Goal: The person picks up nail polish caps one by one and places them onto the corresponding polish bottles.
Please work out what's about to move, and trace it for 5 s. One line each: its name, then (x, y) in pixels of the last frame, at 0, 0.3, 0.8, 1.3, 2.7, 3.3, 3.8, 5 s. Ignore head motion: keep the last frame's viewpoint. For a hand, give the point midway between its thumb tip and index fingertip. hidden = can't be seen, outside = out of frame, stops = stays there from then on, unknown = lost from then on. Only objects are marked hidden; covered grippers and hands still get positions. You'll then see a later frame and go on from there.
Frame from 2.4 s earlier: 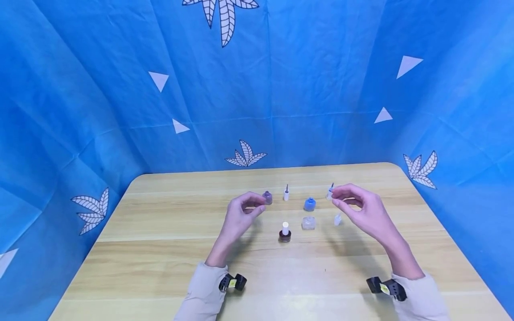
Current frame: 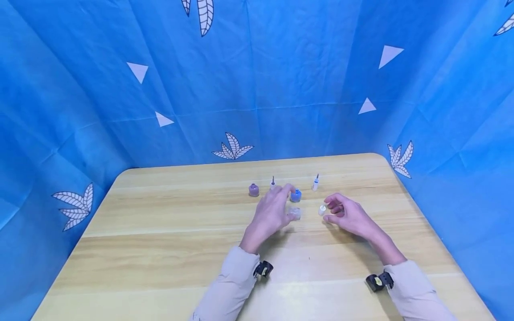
clear glass nail polish bottle: (295, 214) (295, 214) (295, 214) (295, 213) (301, 216) (304, 207) (291, 196) (262, 178)
white cap with clear brush: (322, 210) (322, 210) (322, 210) (322, 209) (325, 212) (328, 204) (324, 196) (317, 178)
left hand: (295, 205) (300, 199) (292, 208) (291, 212) (296, 216) (301, 206) (287, 195) (255, 173)
right hand: (323, 210) (323, 211) (324, 210) (321, 211) (323, 215) (324, 207) (321, 200) (315, 181)

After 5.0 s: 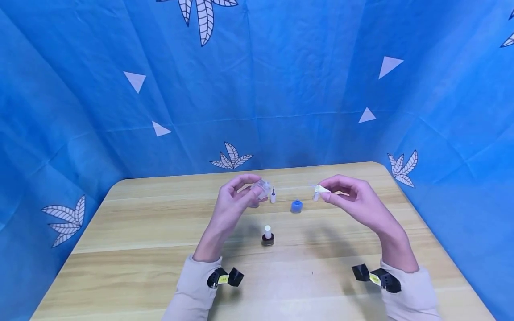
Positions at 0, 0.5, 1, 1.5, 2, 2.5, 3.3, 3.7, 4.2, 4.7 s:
clear glass nail polish bottle: (263, 189) (257, 189) (257, 189) (256, 190) (262, 191) (263, 193) (266, 198) stops
white cap with clear brush: (321, 189) (316, 184) (315, 183) (310, 186) (306, 188) (302, 190) (296, 196) (290, 197) stops
left hand: (257, 184) (253, 186) (253, 186) (253, 187) (258, 191) (261, 194) (265, 198) stops
right hand: (319, 192) (315, 186) (314, 186) (308, 188) (306, 190) (302, 193) (296, 198) (290, 200) stops

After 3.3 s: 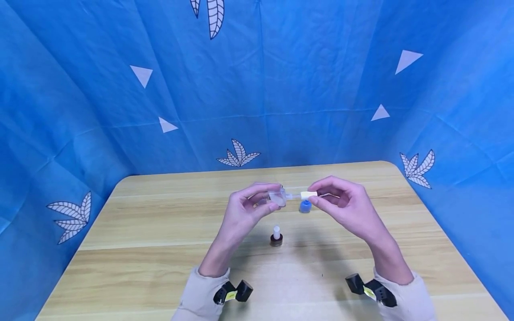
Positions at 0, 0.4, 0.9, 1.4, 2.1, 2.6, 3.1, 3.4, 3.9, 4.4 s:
white cap with clear brush: (308, 195) (302, 197) (300, 198) (299, 198) (297, 200) stops
right hand: (308, 198) (302, 200) (300, 202) (298, 201) stops

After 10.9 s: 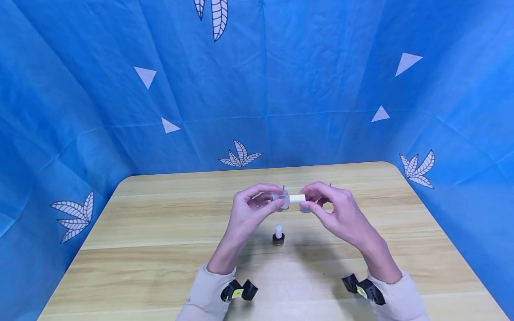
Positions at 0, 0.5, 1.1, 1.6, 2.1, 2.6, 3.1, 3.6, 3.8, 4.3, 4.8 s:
clear glass nail polish bottle: (281, 200) (283, 201) (283, 200) (284, 200) (285, 202) (289, 204) (298, 213) (309, 224) (308, 227) (305, 230) (303, 233)
white cap with clear brush: (297, 198) (298, 201) (298, 198) (299, 198) (300, 199) (303, 199) (305, 205) (317, 216) (315, 219) (311, 222) (308, 226)
left hand: (279, 197) (282, 199) (282, 198) (282, 198) (284, 199) (288, 200) (293, 210) (305, 220) (303, 225) (298, 229) (297, 232)
right hand: (298, 202) (299, 204) (298, 202) (299, 201) (301, 203) (302, 200) (304, 204) (314, 213) (312, 218) (309, 221) (305, 225)

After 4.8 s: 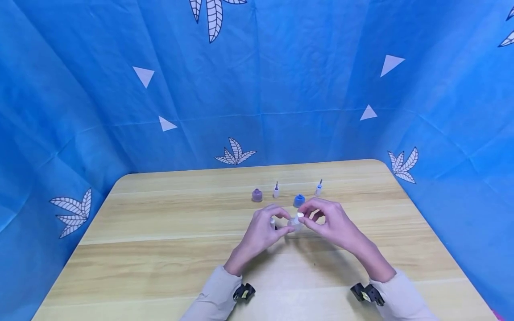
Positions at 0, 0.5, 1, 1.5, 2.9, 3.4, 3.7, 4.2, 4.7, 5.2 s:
clear glass nail polish bottle: (295, 225) (291, 226) (288, 229) (285, 233) stops
white cap with clear brush: (299, 218) (294, 219) (289, 223) (285, 227) stops
left hand: (289, 225) (285, 227) (282, 232) (279, 235) (255, 206) (249, 191) (251, 186) (249, 181) (248, 184) (248, 191)
right hand: (296, 218) (291, 220) (286, 223) (283, 228) (315, 198) (322, 188) (327, 183) (311, 182) (285, 184) (276, 188)

